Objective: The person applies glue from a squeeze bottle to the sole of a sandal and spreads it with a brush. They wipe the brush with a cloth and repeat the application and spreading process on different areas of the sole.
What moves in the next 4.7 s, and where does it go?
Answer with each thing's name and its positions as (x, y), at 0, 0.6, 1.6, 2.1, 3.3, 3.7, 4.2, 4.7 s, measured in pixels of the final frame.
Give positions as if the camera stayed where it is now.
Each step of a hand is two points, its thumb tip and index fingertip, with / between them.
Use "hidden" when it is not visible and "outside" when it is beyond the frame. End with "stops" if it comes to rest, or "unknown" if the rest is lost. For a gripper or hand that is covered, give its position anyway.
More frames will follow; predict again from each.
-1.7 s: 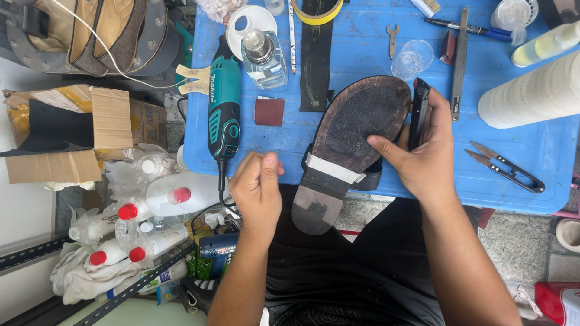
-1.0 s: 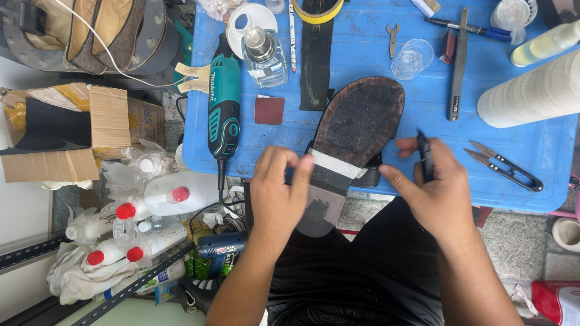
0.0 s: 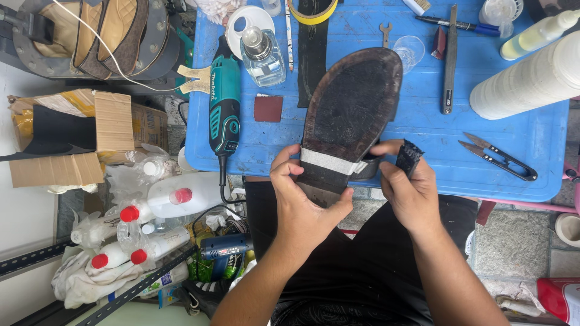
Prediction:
dark sandal with white tape on its sole: (343, 134) (349, 144) (361, 131) stops
black glue brush: (405, 165) (416, 162) (466, 193) (348, 174) (307, 133) stops
large white squeeze bottle of glue: (533, 79) (533, 79) (533, 79) (533, 79) (523, 158) (515, 155) (522, 158) (522, 160)
left hand: (350, 192)/(299, 167) (375, 219)/(333, 201) (430, 206)/(429, 189) (357, 182)/(357, 177) (331, 127)/(315, 124) (331, 129)/(316, 124) (329, 128)/(313, 122) (328, 128)/(312, 121)
right hand: (385, 164)/(374, 154) (397, 159)/(400, 148) (472, 214)/(481, 189) outside/(487, 94) (500, 176)/(527, 143) (492, 173)/(531, 138) (498, 176)/(537, 145) (497, 180)/(531, 150)

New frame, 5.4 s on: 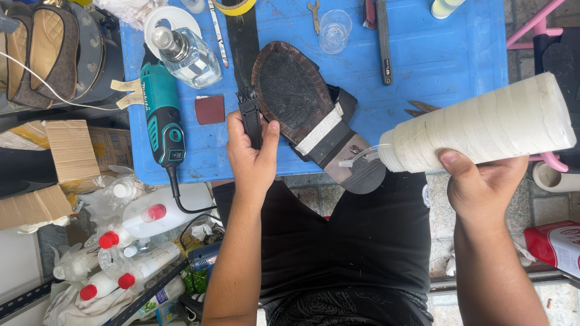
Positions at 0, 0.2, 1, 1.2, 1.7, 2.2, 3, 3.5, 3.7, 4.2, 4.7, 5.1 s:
black glue brush: (253, 130) (252, 129) (251, 130) (248, 132) (310, 147) (376, 138) (409, 115) (407, 111) (406, 117) (409, 117) (408, 114) (415, 104)
large white squeeze bottle of glue: (473, 127) (477, 139) (461, 125) (453, 116) (487, 24) (476, 38) stops
left hand: (276, 122)/(259, 118) (275, 122)/(259, 119) (269, 124)/(258, 119) (251, 126)/(256, 123) (308, 150)/(302, 139) (372, 144)/(366, 141) (327, 181)/(358, 131) (325, 184)/(354, 133) (324, 185)/(356, 132) (331, 175)/(351, 121) stops
right hand: (446, 151)/(473, 121) (449, 161)/(474, 135) (475, 137)/(452, 113) (506, 118)/(446, 99) (520, 33)/(457, 31) (387, 175)/(407, 149) (406, 125)/(424, 108) (400, 122)/(417, 108) (400, 125)/(424, 117) (406, 120)/(438, 113) (403, 120)/(431, 111) (407, 109)/(433, 103)

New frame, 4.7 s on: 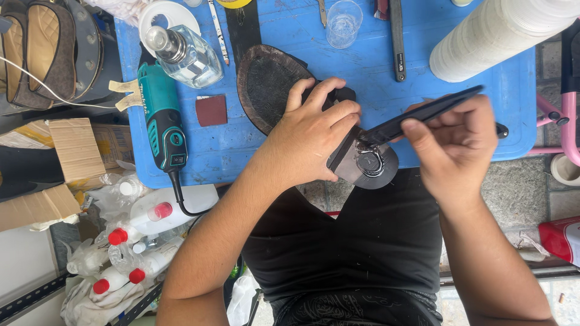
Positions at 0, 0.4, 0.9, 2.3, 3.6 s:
dark sandal with white tape on its sole: (314, 118) (314, 119) (315, 123) (311, 151) (307, 157)
black glue brush: (418, 115) (425, 104) (437, 119) (455, 124) (450, 123)
left hand: (333, 180)/(354, 122) (335, 180)/(355, 123) (346, 180)/(355, 126) (362, 167)/(339, 118) (361, 160)/(320, 119)
right hand: (412, 121)/(443, 112) (416, 109)/(444, 103) (434, 125)/(463, 119) (443, 125)/(486, 121) (443, 122)/(480, 119)

